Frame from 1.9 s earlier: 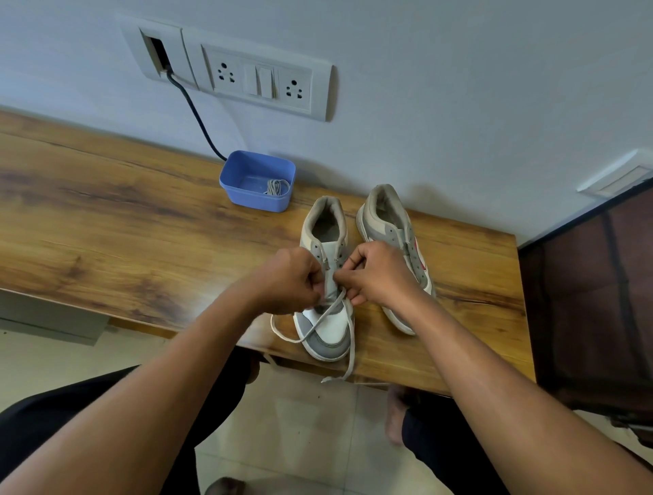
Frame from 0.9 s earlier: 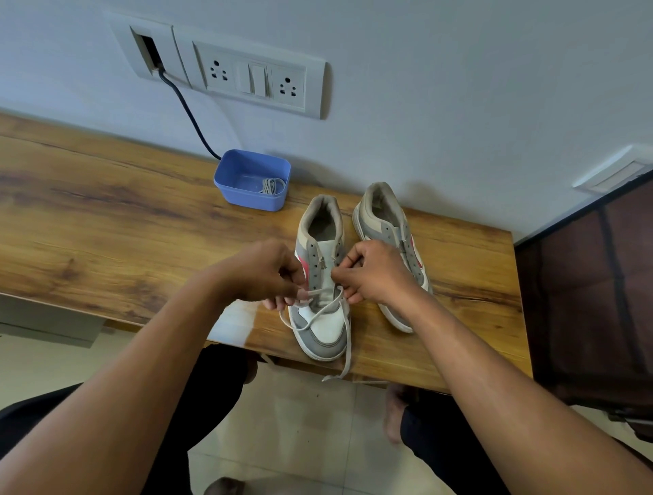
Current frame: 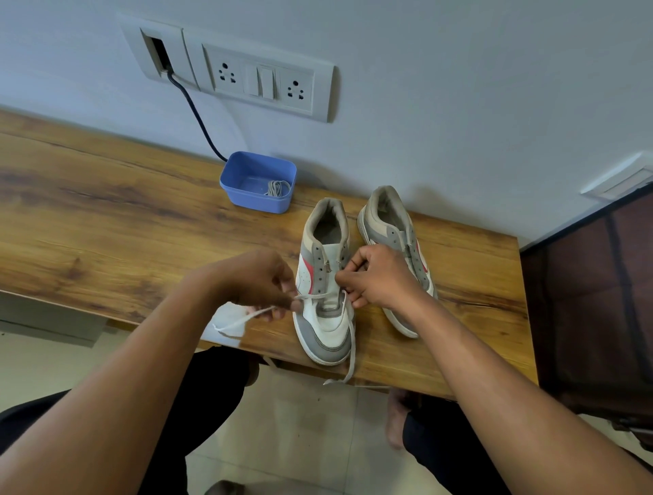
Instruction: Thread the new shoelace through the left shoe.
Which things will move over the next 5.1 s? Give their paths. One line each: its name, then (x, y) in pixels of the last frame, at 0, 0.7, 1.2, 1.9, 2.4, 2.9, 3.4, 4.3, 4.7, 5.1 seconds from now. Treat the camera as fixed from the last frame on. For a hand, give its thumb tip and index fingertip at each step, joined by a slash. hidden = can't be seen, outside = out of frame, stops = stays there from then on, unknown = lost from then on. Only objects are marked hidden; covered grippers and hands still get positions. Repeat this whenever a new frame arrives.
white shoelace: (311, 298) (314, 303) (322, 301) (324, 303) (367, 293) (359, 299) (344, 299) (351, 296) (335, 303) (326, 300)
left hand: (292, 305)/(287, 307) (301, 305)/(294, 307) (316, 309)/(300, 309) (307, 305)/(299, 318) (321, 294)/(333, 272) (321, 279)/(339, 254) (339, 267)/(339, 256) (319, 306)/(324, 307) (305, 299)/(304, 303) (307, 295)/(304, 300)
right hand: (339, 278)/(348, 276) (333, 278)/(349, 276) (336, 277)/(351, 277) (332, 278)/(350, 283) (407, 285)/(402, 281) (381, 291)/(381, 292) (348, 312)/(356, 319) (361, 292)/(362, 312) (347, 300)/(348, 313) (346, 294)/(347, 303)

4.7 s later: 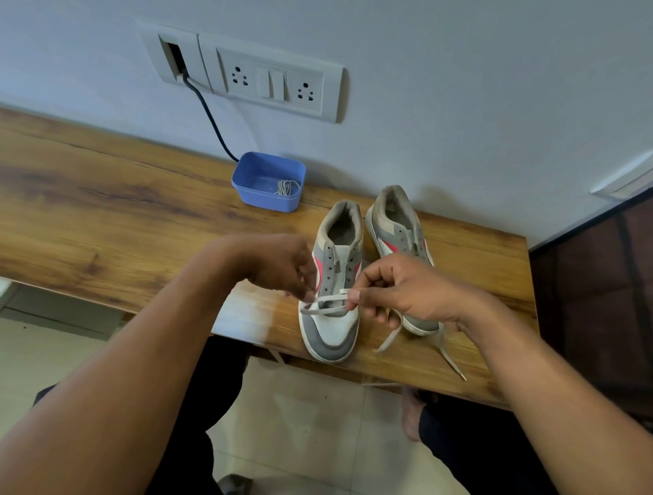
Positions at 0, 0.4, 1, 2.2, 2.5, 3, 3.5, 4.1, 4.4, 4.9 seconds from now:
white shoelace: (342, 299) (334, 296) (335, 295) (331, 297) (326, 307) (327, 308) (337, 304) (325, 307) (326, 307) (326, 313)
left hand: (313, 295)/(312, 298) (315, 291)/(312, 295) (327, 277)/(319, 278) (325, 256)/(318, 258) (314, 284)/(307, 282) (317, 283)/(312, 285) (325, 287)/(323, 291) (319, 290)/(317, 286) (323, 295)/(321, 285) (321, 296)/(327, 281)
right hand: (354, 295)/(355, 308) (353, 290)/(354, 299) (348, 267)/(350, 266) (340, 256)/(344, 248) (337, 281)/(334, 280) (338, 290)/(335, 287) (336, 290)/(333, 287) (332, 291)/(332, 286) (332, 292)/(330, 289) (330, 295)/(331, 291)

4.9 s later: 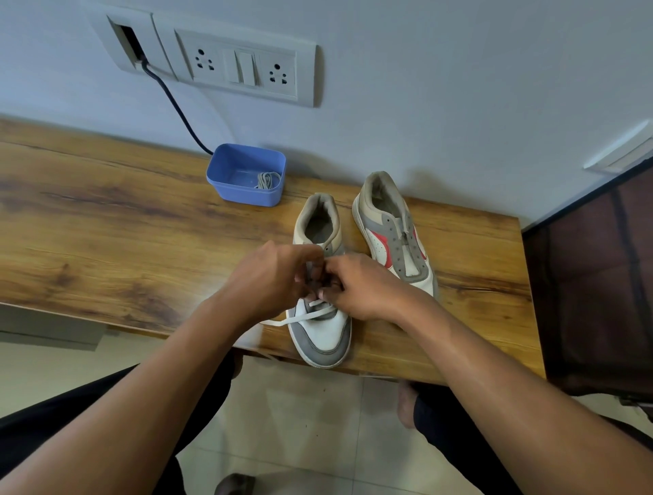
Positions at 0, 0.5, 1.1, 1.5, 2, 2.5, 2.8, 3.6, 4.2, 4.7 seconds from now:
white shoelace: (314, 311) (307, 313) (307, 311) (302, 315) (302, 312) (302, 313) (301, 308) (306, 298) (311, 299) (334, 292)
grey and white sneaker: (319, 281) (318, 281) (310, 283) stops
left hand: (309, 294)/(313, 279) (306, 291)/(323, 272) (302, 294)/(316, 277) (300, 292)/(316, 275) (291, 296)/(306, 277) (305, 284)/(309, 280) (301, 271)/(312, 281) stops
right hand: (318, 293)/(319, 289) (321, 287)/(329, 290) (326, 287)/(323, 287) (309, 291)/(307, 285) (319, 294)/(318, 293) (323, 293)/(326, 292) (322, 297)/(327, 293) (335, 281)/(335, 279) (333, 285)/(332, 284) (349, 267)/(351, 267)

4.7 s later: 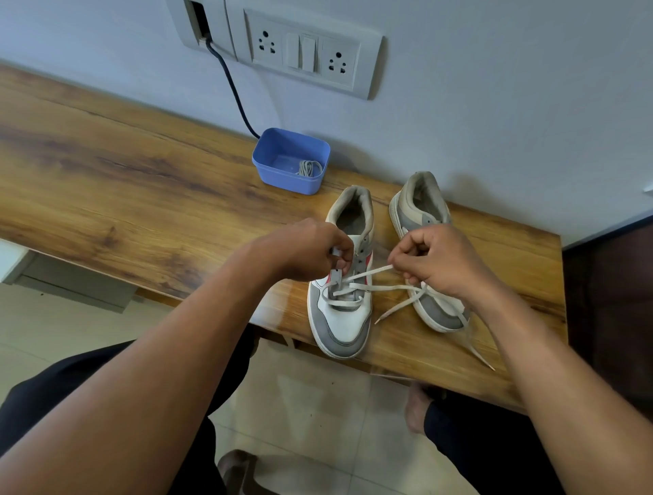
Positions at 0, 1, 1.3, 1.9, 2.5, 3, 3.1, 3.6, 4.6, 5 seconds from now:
white shoelace: (367, 286) (365, 286) (360, 285) (353, 288) (345, 294) (350, 292) (349, 294) (359, 292) (356, 290) (344, 294)
left hand: (337, 260)/(345, 269) (337, 260)/(348, 267) (336, 261)/(347, 270) (341, 283)/(326, 296) (328, 286)/(327, 293) (343, 290)/(345, 258) (345, 284)/(354, 255) (316, 269)/(357, 259) (308, 314)/(305, 306) (326, 315)/(312, 299)
right hand: (386, 263)/(387, 263) (373, 276)/(372, 274) (374, 273)/(373, 271) (346, 284)/(344, 275) (342, 279)/(350, 284) (346, 269)/(352, 276) (347, 273)/(351, 280) (366, 279)/(377, 291) (386, 296)/(384, 280) (371, 301)/(374, 281)

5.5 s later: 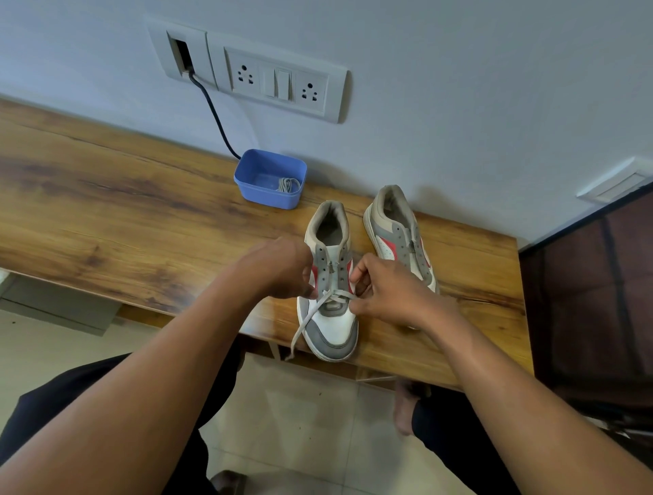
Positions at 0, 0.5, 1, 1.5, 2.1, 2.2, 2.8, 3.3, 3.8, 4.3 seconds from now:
white shoelace: (329, 297) (337, 295) (338, 278) (328, 282) (317, 279) (316, 281) (311, 285) (317, 292) (326, 295) (324, 294)
left hand: (318, 294)/(305, 284) (317, 268)/(307, 261) (314, 287)/(317, 277) (312, 290)/(316, 280) (309, 271)/(310, 274) (316, 271)/(314, 276) (315, 257)/(306, 260) (311, 273)/(304, 280) (317, 275)/(316, 280) (320, 267)/(326, 264)
right hand: (349, 308)/(352, 283) (362, 290)/(369, 304) (366, 276)/(360, 275) (349, 271)/(346, 271) (335, 268)/(335, 264) (330, 267)/(331, 262) (326, 255)/(327, 247) (334, 280)/(329, 281) stops

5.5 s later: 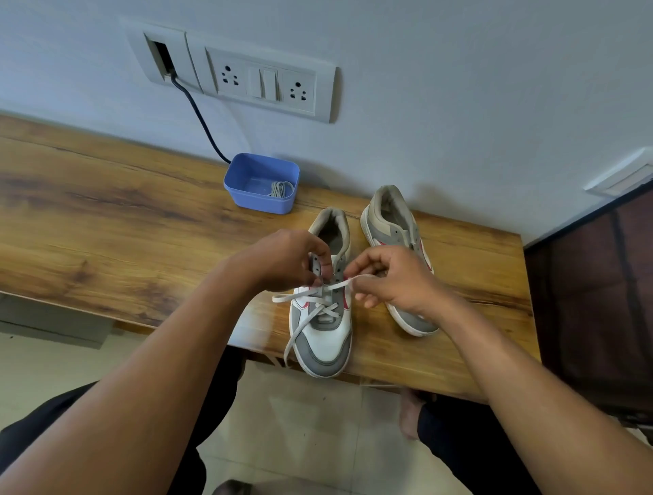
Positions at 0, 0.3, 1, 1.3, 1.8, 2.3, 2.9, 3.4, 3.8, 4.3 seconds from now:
white shoelace: (324, 293) (323, 293) (326, 297) (327, 295) (325, 299) (327, 296) (324, 306) (320, 306) (323, 306) (315, 308)
left hand: (321, 283)/(330, 277) (319, 283)/(329, 277) (320, 279)/(332, 277) (320, 278)/(332, 278) (321, 279)/(332, 277) (323, 276)/(305, 288) (309, 293)/(312, 299) (305, 279)/(319, 274) (322, 274)/(331, 272) (264, 302)/(255, 308)
right hand: (350, 288)/(348, 283) (356, 281)/(354, 279) (352, 295)/(349, 289) (354, 288)/(352, 280) (354, 287)/(352, 287) (341, 294)/(335, 280) (325, 293)/(326, 289) (335, 280)/(341, 285) (336, 279)/(346, 294) (334, 322)/(335, 336)

